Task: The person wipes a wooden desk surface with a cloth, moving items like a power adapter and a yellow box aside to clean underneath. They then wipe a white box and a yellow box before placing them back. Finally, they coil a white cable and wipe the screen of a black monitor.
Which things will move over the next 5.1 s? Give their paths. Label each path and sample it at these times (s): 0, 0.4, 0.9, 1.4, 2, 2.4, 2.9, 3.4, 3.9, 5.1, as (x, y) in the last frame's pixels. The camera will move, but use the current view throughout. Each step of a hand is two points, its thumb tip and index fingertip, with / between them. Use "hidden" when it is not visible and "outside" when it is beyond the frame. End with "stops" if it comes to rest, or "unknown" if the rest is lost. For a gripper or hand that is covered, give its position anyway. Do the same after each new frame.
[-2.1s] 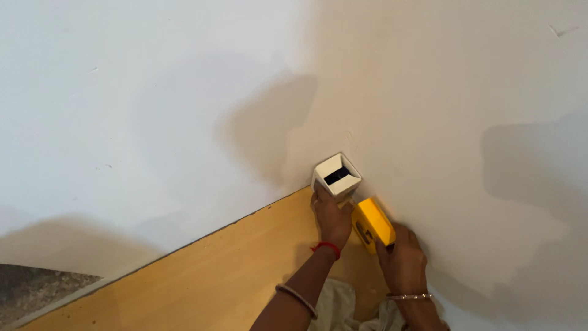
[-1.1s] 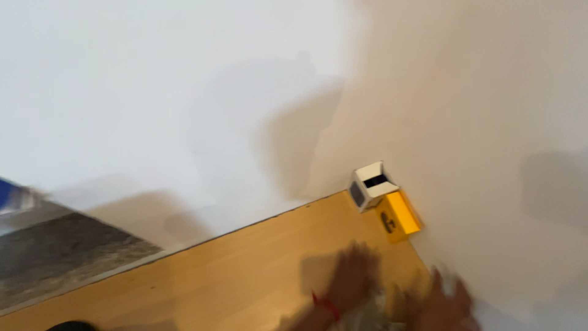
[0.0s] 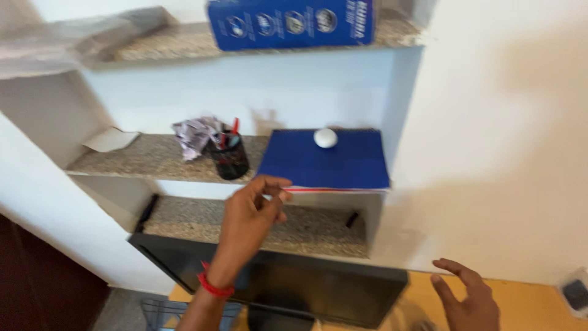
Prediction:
black mesh pen holder with pens: (230, 155) (248, 150) (336, 181) outside outside outside outside outside stops
white rounded earbud case: (325, 138) (325, 138) (325, 138) (325, 138) (325, 138) (325, 138) (325, 138) (325, 138) (325, 138) (315, 226)
left hand: (285, 197)/(287, 187) (253, 153)/(239, 140) (344, 186)/(323, 182) outside/(468, 295) outside/(549, 311) outside outside outside/(544, 305) (368, 195)/(363, 160) (298, 180)/(339, 186)
right hand: (434, 278)/(440, 264) (449, 260)/(431, 252) outside outside outside outside outside (524, 317)/(490, 291) (375, 170)/(366, 158) (311, 184)/(313, 184)

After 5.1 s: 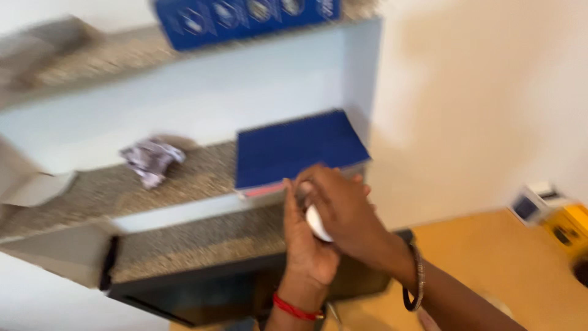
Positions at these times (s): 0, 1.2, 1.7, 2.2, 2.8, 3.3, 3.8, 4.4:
beige cloth: hidden (436, 294) (426, 315) (463, 298) (448, 310) (504, 317) (467, 285) (437, 309)
white rounded earbud case: (318, 223) hidden hidden outside outside outside outside hidden
left hand: (288, 184)/(324, 178) (434, 302)/(444, 295) (414, 301)/(428, 292) (471, 329)/(473, 322) (463, 330)/(480, 317) (417, 306)/(442, 303) (472, 318)/(497, 313) (439, 290)/(458, 282)
right hand: (305, 185)/(305, 184) (456, 290)/(447, 290) outside/(470, 307) (498, 299)/(480, 298) (484, 327)/(473, 309) (534, 309)/(514, 294) (507, 314)/(495, 306) outside/(507, 310)

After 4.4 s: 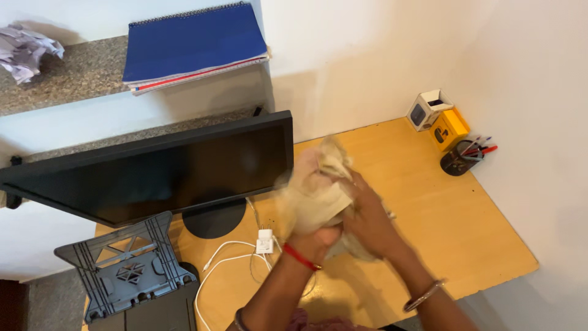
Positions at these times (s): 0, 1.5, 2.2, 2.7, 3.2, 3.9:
beige cloth: (317, 195) (364, 215) stops
white rounded earbud case: hidden (417, 151) (416, 115) (413, 118) hidden hidden
left hand: (314, 176)/(331, 170) (384, 152)/(395, 154) (399, 144)/(408, 144) (402, 145)/(409, 145) (362, 162)/(366, 161) (246, 255)/(249, 245)
right hand: (352, 195)/(345, 173) (413, 156)/(412, 150) (413, 121)/(421, 118) (423, 120)/(425, 116) (370, 172)/(367, 163) (284, 244)/(276, 231)

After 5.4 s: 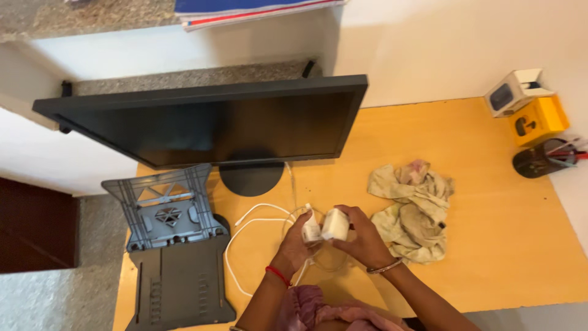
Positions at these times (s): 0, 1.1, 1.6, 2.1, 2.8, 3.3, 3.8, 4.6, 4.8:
beige cloth: (413, 211) (374, 189) (416, 183) (390, 210) stops
white power adapter: (311, 228) hidden (398, 145) (494, 181) (548, 190) (543, 181) (538, 189) (568, 194) (568, 194)
white power adapter: (335, 225) hidden (395, 167) (466, 190) (526, 192) (520, 184) (519, 190) (551, 195) (551, 195)
off-white cable: (323, 265) (323, 265) (323, 265) hidden hidden hidden hidden (349, 244) (331, 251)
left hand: (308, 213)/(315, 217) (382, 173)/(388, 181) (390, 144)/(392, 152) (461, 211)/(466, 167) (505, 230)/(506, 206) (494, 223)/(492, 204) (481, 221)/(479, 203) (332, 209)/(343, 205) (279, 214)/(290, 204)
right hand: (333, 243)/(337, 210) (389, 188)/(399, 171) (430, 177)/(429, 169) (448, 208)/(462, 182) (504, 198)/(534, 195) (499, 190)/(530, 194) (499, 196)/(524, 205) (367, 203)/(363, 192) (329, 219)/(326, 213)

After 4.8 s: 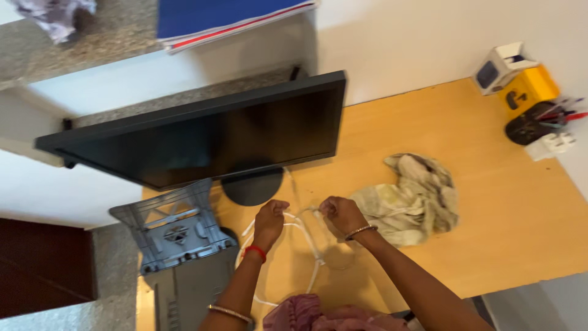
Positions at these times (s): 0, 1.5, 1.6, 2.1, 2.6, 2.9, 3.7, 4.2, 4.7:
off-white cable: (331, 244) (317, 166) (350, 155) (376, 151) (298, 189) (322, 218) (345, 238) (349, 224) (381, 208)
left hand: (279, 215)/(288, 204) (317, 167)/(318, 170) (309, 168)/(310, 174) (325, 164)/(324, 174) (308, 105)/(326, 97) (354, 167)/(368, 165) (370, 150)/(392, 194) (377, 160)/(372, 189) (378, 163)/(376, 171)
right hand: (327, 213)/(323, 207) (397, 152)/(387, 143) (452, 130)/(439, 118) (432, 140)/(426, 124) (354, 213)/(346, 201) (364, 193)/(359, 188) (402, 167)/(401, 168) (388, 185)/(388, 181) (400, 158)/(394, 172)

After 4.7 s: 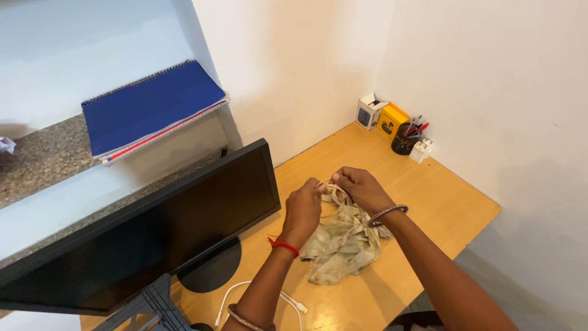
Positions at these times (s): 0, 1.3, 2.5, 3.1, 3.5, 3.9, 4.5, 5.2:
off-white cable: (334, 194) (323, 197) (335, 199) (343, 214) (336, 202) (328, 201) (331, 199) (336, 205)
left hand: (321, 186)/(323, 192) (306, 180)/(309, 177) (312, 193)/(317, 185) (329, 194)/(325, 199) (315, 189)/(314, 169) (307, 186)/(310, 180) (320, 182)/(319, 181) (319, 187)/(327, 192)
right hand: (334, 176)/(335, 188) (340, 199)/(334, 182) (347, 182)/(341, 193) (347, 176)/(341, 185) (339, 184)/(329, 186) (339, 205)/(342, 199) (331, 215)/(341, 211) (351, 192)/(334, 201)

